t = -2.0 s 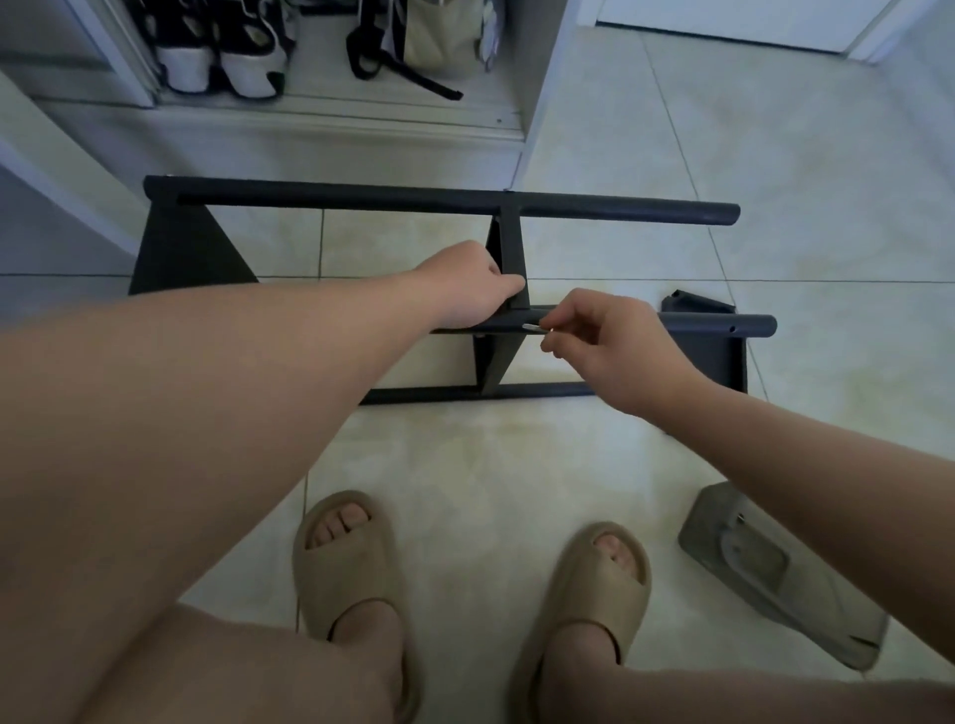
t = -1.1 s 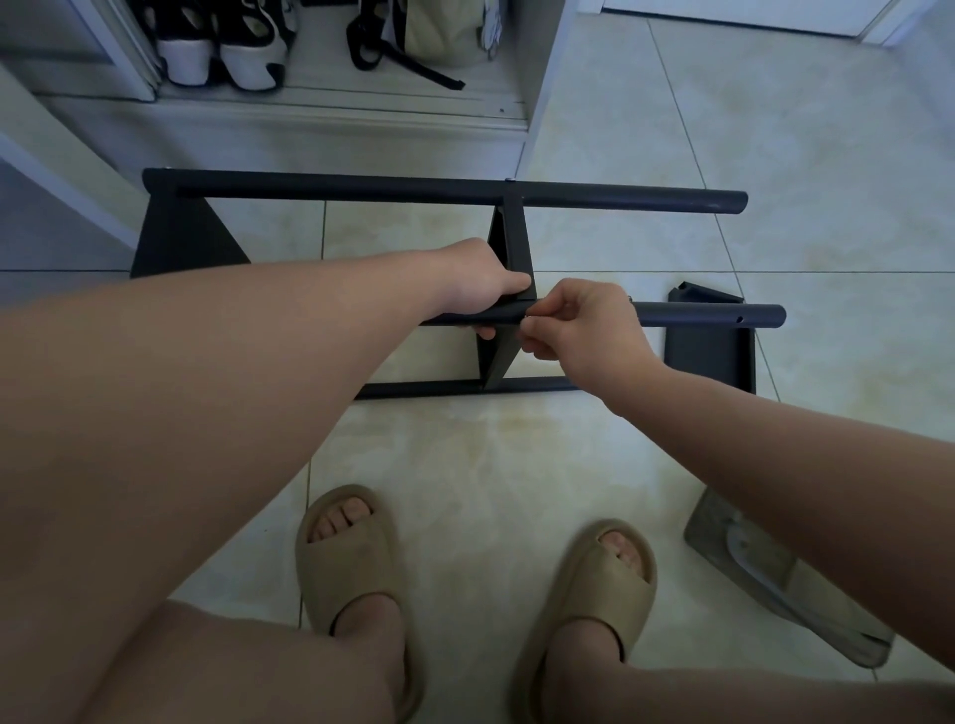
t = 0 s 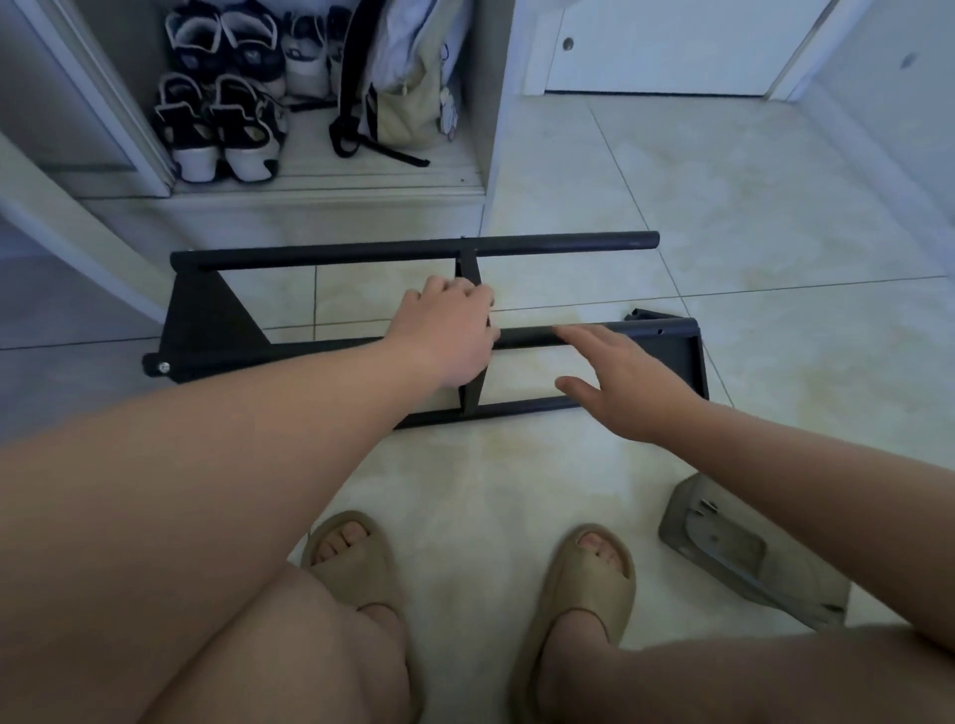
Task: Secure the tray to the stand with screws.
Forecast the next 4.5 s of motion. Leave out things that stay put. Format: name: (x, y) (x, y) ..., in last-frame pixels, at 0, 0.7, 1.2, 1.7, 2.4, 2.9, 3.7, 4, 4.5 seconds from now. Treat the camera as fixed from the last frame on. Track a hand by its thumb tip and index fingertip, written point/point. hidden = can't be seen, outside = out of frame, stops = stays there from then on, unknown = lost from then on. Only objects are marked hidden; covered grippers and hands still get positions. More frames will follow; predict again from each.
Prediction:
small metal nut: hidden hidden hidden hidden hidden hidden (699, 387) (553, 337) hidden
left hand: (494, 323)/(484, 303) (731, 485)/(732, 434) (697, 514)/(687, 487) (695, 513)/(690, 501) (698, 513)/(688, 503) (700, 512)/(687, 505) (634, 347)/(648, 397) (542, 286)/(599, 329) (453, 293)/(433, 312)
right hand: (558, 376)/(556, 324) (771, 518)/(775, 466) (712, 532)/(711, 504) (699, 534)/(690, 524) (699, 534)/(688, 521) (711, 532)/(704, 522) (699, 393)/(705, 388) (581, 325)/(562, 304) (500, 349)/(508, 321)

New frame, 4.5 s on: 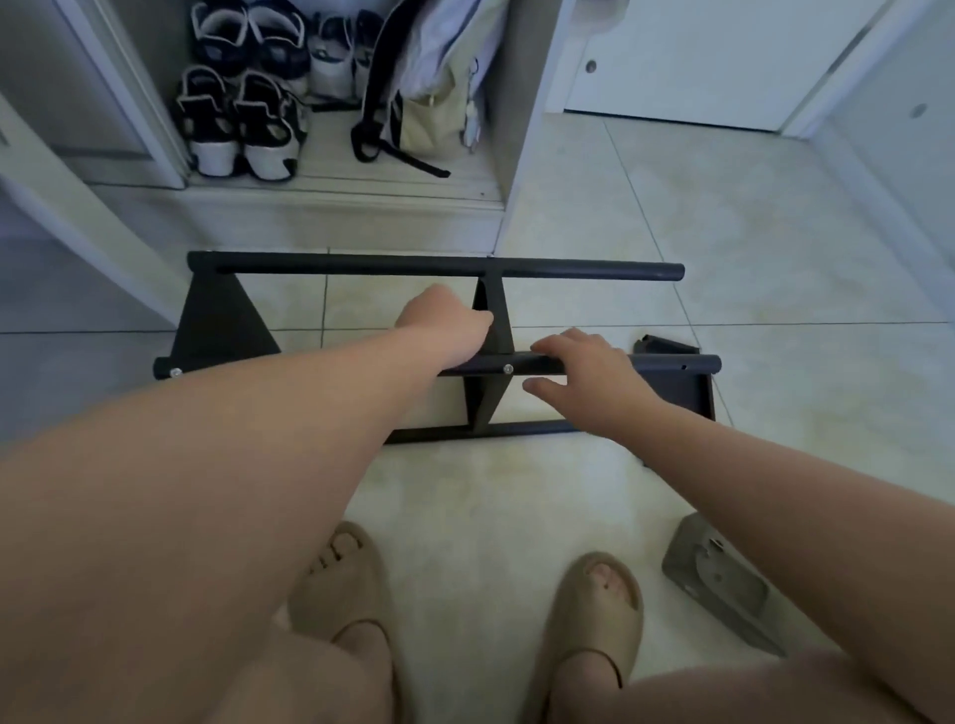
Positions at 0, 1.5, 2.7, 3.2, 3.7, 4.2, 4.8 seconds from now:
black metal stand with trays: (489, 351) (531, 486) (534, 490) (551, 498) (547, 488) stops
left hand: (480, 316)/(459, 335) (524, 523)/(516, 535) (505, 497)/(524, 501) (533, 523)/(542, 526) (534, 541)/(542, 544) stops
right hand: (525, 377)/(532, 348) (531, 575)/(576, 534) (536, 567)/(573, 434) stops

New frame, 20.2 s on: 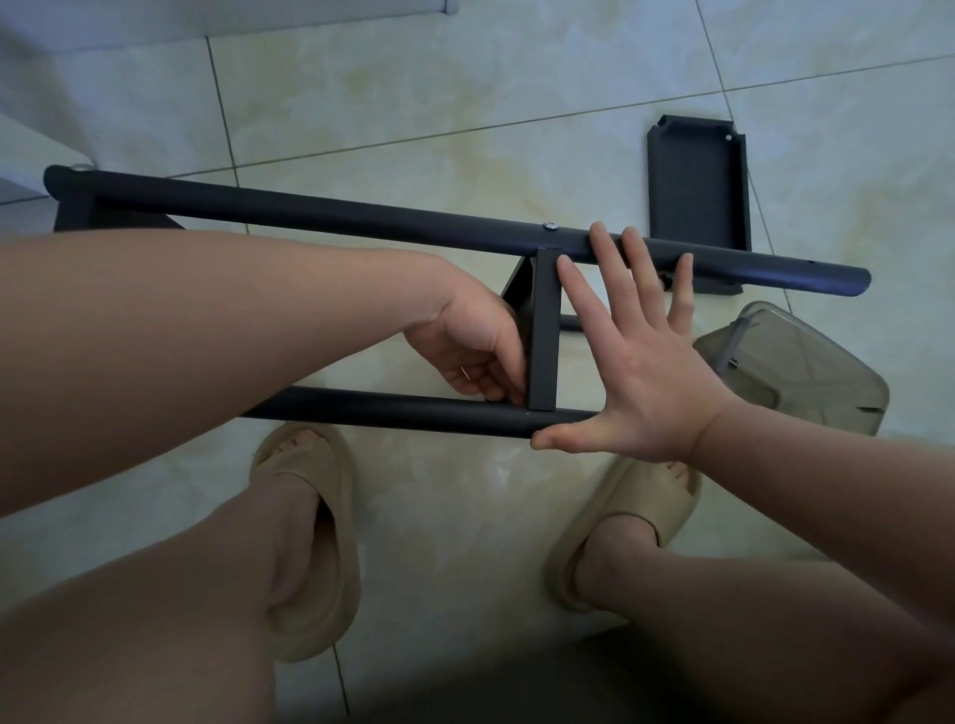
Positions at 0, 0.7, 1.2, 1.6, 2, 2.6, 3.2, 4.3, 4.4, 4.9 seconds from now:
black metal stand with trays: (534, 328) (535, 328) (535, 328) (534, 329) (535, 329) (534, 329) (534, 328) (483, 226) (482, 235) (497, 309)
silver screw: hidden hidden hidden hidden hidden hidden hidden hidden (493, 267) (519, 199)
left hand: (520, 394)/(532, 395) (520, 394)/(533, 393) (518, 392)/(539, 394) (520, 395)/(530, 400) (520, 396)/(536, 397) (521, 394)/(529, 399) (520, 395)/(532, 397) (364, 253)/(386, 249) (362, 249)/(383, 248) (389, 226)/(394, 232)
right hand: (520, 432)/(559, 261) (520, 431)/(559, 260) (520, 430)/(560, 260) (518, 430)/(560, 261) (519, 431)/(560, 259) (519, 430)/(558, 261) (521, 432)/(558, 261) (485, 269)/(501, 135) (501, 270)/(491, 175) (573, 280)/(571, 175)

